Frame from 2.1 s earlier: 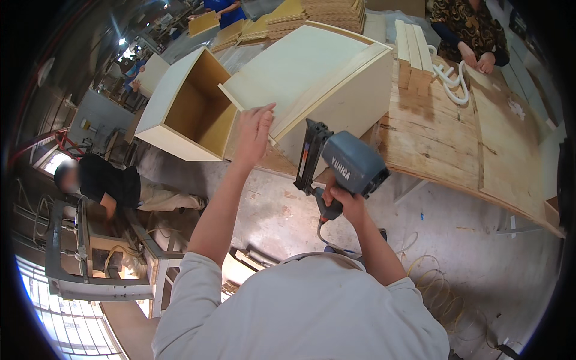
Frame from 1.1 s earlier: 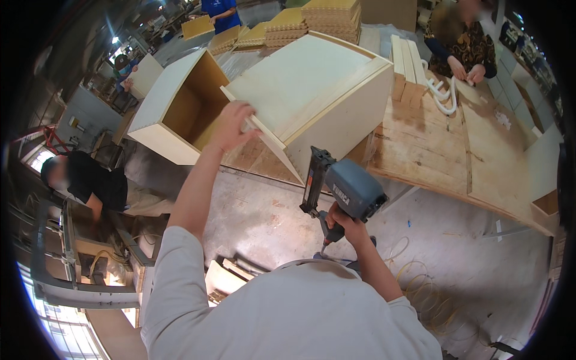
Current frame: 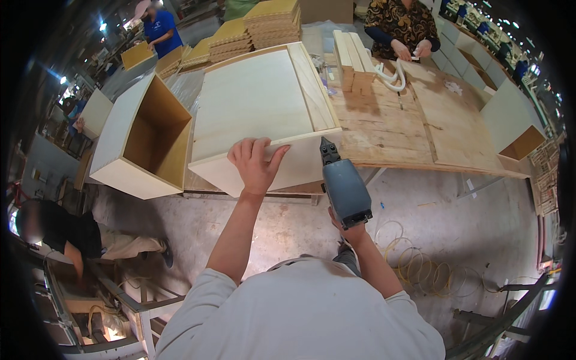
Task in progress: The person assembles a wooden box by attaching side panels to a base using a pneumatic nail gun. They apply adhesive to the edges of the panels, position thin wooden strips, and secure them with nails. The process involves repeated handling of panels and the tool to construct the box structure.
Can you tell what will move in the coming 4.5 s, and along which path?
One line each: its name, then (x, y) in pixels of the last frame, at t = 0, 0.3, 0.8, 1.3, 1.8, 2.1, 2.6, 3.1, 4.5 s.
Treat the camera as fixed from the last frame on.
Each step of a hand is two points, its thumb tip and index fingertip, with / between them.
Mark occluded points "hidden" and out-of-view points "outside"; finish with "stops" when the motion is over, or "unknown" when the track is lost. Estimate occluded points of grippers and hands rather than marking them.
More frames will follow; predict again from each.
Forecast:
grey pneumatic nail gun: (344, 187) (342, 188) (344, 188) (345, 188) (382, 164) (371, 136) stops
white wooden drawer box with base strip: (263, 115) (264, 116) (265, 114) (265, 114) (237, 128) (244, 126) (231, 140) (268, 136) (466, 99)
left hand: (286, 147)/(270, 142) (285, 147)/(270, 142) (283, 148)/(269, 142) (283, 148)/(269, 143) (203, 155)/(203, 158) (207, 159)/(186, 163) (213, 209)/(194, 196) (217, 232)/(203, 209) (381, 148)/(379, 150)
right hand: (329, 210)/(330, 197) (326, 206)/(328, 195) (326, 202)/(329, 191) (327, 203)/(329, 189) (373, 172)/(374, 163) (364, 145)/(374, 124) (328, 133)/(326, 132) (349, 145)/(328, 140) (478, 137)/(478, 131)

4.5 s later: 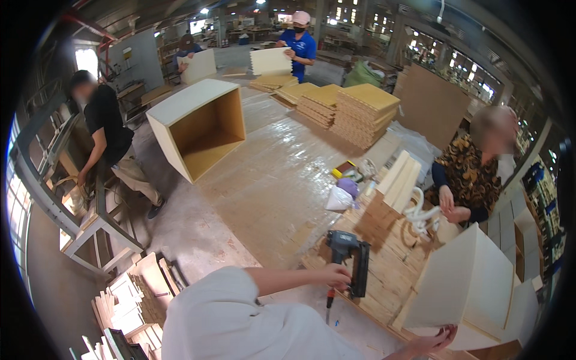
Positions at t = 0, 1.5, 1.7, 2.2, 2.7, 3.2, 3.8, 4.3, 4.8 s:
grey pneumatic nail gun: (347, 258) (347, 258) (347, 258) (349, 256) (369, 237) (306, 196) (288, 194) (229, 175) (180, 161)
white wooden drawer box with yellow interior: (198, 126) (231, 160) (265, 169) (267, 177) (268, 179) (264, 178) (263, 180) (261, 176) (255, 175)
left hand: (350, 280)/(350, 280) (207, 223)/(198, 208) (226, 232)/(219, 219) (221, 236)/(215, 227) (226, 241)/(224, 232) (228, 241)/(227, 232) (229, 243)/(227, 232) (231, 243)/(230, 230) (232, 243)/(232, 230)
right hand: (446, 330)/(452, 324) (271, 201)/(274, 200) (308, 227)/(308, 224) (330, 263)/(351, 249) (366, 248)/(373, 235) (329, 198)/(339, 195) (326, 202)/(335, 199) (281, 197)/(294, 198) (246, 192)/(261, 191)

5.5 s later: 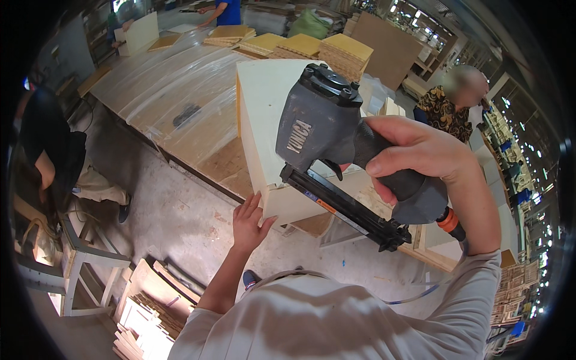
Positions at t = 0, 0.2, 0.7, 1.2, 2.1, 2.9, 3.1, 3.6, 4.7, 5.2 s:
grey pneumatic nail gun: (347, 148) (349, 151) (427, 185) (393, 203) stops
white wooden drawer box with yellow interior: (270, 135) (270, 136) (247, 135) (298, 133) (292, 131) (292, 133) (291, 133) (274, 138) (237, 129) (282, 122)
left hand: (274, 218)/(264, 212) (274, 218)/(263, 213) (187, 195)/(178, 186) (277, 214)/(260, 183) (286, 219)/(267, 194) (282, 220)/(265, 195) (282, 218)/(264, 193) (141, 168)/(134, 157) (167, 209)/(169, 195) (304, 214)/(312, 198)
right hand: (372, 170)/(358, 165) (376, 170)/(364, 165) (429, 186)/(424, 180) (381, 191)/(384, 189) (351, 142)/(351, 141) (340, 168)/(340, 162) (300, 220)/(296, 205) (307, 224)/(306, 215) (310, 132)/(306, 125) (359, 183)/(359, 176)

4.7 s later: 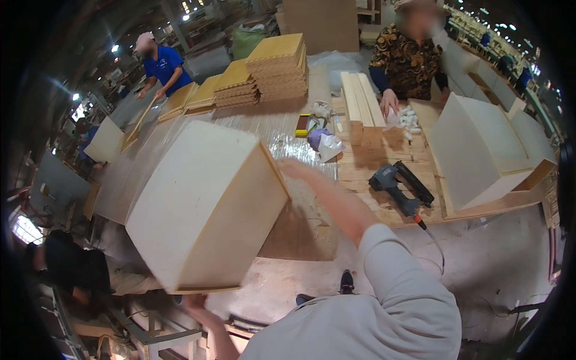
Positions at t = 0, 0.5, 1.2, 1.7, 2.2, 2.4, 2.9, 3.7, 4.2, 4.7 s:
grey pneumatic nail gun: (400, 186) (400, 186) (398, 186) (406, 162) (362, 132) (360, 132) (341, 146) (284, 193) (241, 234) (266, 226)
white wooden drawer box with yellow interior: (209, 207) (238, 183) (255, 181) (259, 180) (260, 178) (259, 179) (256, 181) (250, 182) (245, 188) (248, 184)
left hand: (190, 298)/(189, 284) (302, 253)/(299, 238) (271, 256)/(270, 255) (282, 254)/(275, 251) (285, 251)/(276, 246) (286, 251)/(276, 246) (285, 250)/(275, 246) (285, 250)/(276, 244) (287, 248)/(276, 242) (289, 248)/(282, 242)
right hand: (277, 167)/(272, 160) (355, 183)/(352, 175) (392, 198)/(394, 168) (414, 162)/(408, 148) (365, 119)/(362, 111) (361, 122)/(359, 115) (358, 134)/(352, 128) (321, 185)/(322, 172) (291, 226)/(292, 207) (315, 222)/(303, 191)

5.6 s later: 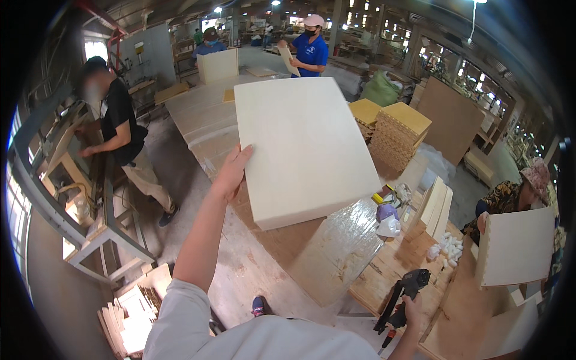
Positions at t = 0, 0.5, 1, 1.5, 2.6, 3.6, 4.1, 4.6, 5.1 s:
grey pneumatic nail gun: (403, 300) (403, 301) (402, 298) (397, 301) (422, 226) (385, 230) (322, 244) (398, 266) (408, 305)
white wooden drawer box with yellow interior: (304, 151) (288, 155) (294, 171) (314, 193) (304, 203) (296, 201) (281, 202) (302, 205) (266, 214)
left hand: (252, 145)/(257, 145) (275, 216)/(276, 197) (296, 218)/(297, 213) (276, 191)/(280, 188) (259, 181)/(274, 180) (262, 178)/(277, 178) (265, 178)/(281, 178) (266, 182)/(282, 183) (253, 238)/(268, 223)
right hand: (403, 297)/(408, 292) (404, 292)/(409, 292) (404, 294)/(409, 291) (400, 298)/(402, 294) (424, 214)/(421, 215) (394, 233)/(392, 234) (331, 264)/(339, 259) (408, 281)/(403, 258) (408, 298)/(411, 295)

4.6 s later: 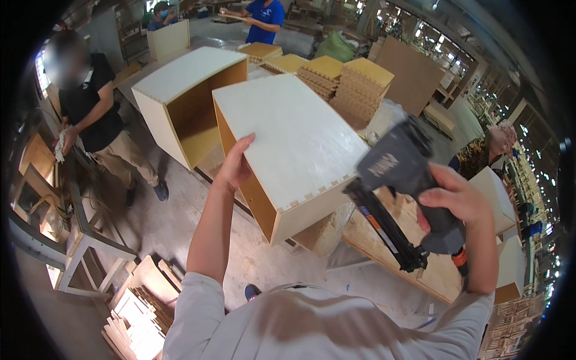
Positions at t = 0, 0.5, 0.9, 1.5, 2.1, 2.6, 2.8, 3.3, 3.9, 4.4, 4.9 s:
grey pneumatic nail gun: (407, 189) (400, 243) (395, 240) (398, 242) (438, 210) (430, 159) (429, 160) (420, 159) (398, 158) (364, 162) (427, 205)
white wooden drawer box with yellow interior: (288, 155) (255, 169) (259, 127) (272, 128) (303, 143) (307, 148) (305, 149) (303, 150) (297, 149) (287, 148) (308, 149)
left hand: (253, 134)/(265, 135) (253, 192)/(262, 176) (294, 94)/(290, 88) (178, 130)/(180, 126) (249, 197)/(241, 194) (278, 222)/(267, 220) (278, 224)/(267, 222) (278, 223)/(267, 222) (281, 223)/(269, 222) (285, 222)/(272, 221) (279, 224)/(269, 223)
right hand: (421, 200)/(408, 183) (399, 236)/(401, 234) (395, 236)/(397, 236) (397, 238)/(399, 234) (443, 203)/(443, 198) (433, 147)/(429, 148) (430, 146)/(427, 147) (427, 149)/(421, 149) (406, 154)/(402, 158) (376, 168)/(373, 169) (437, 201)/(432, 198)

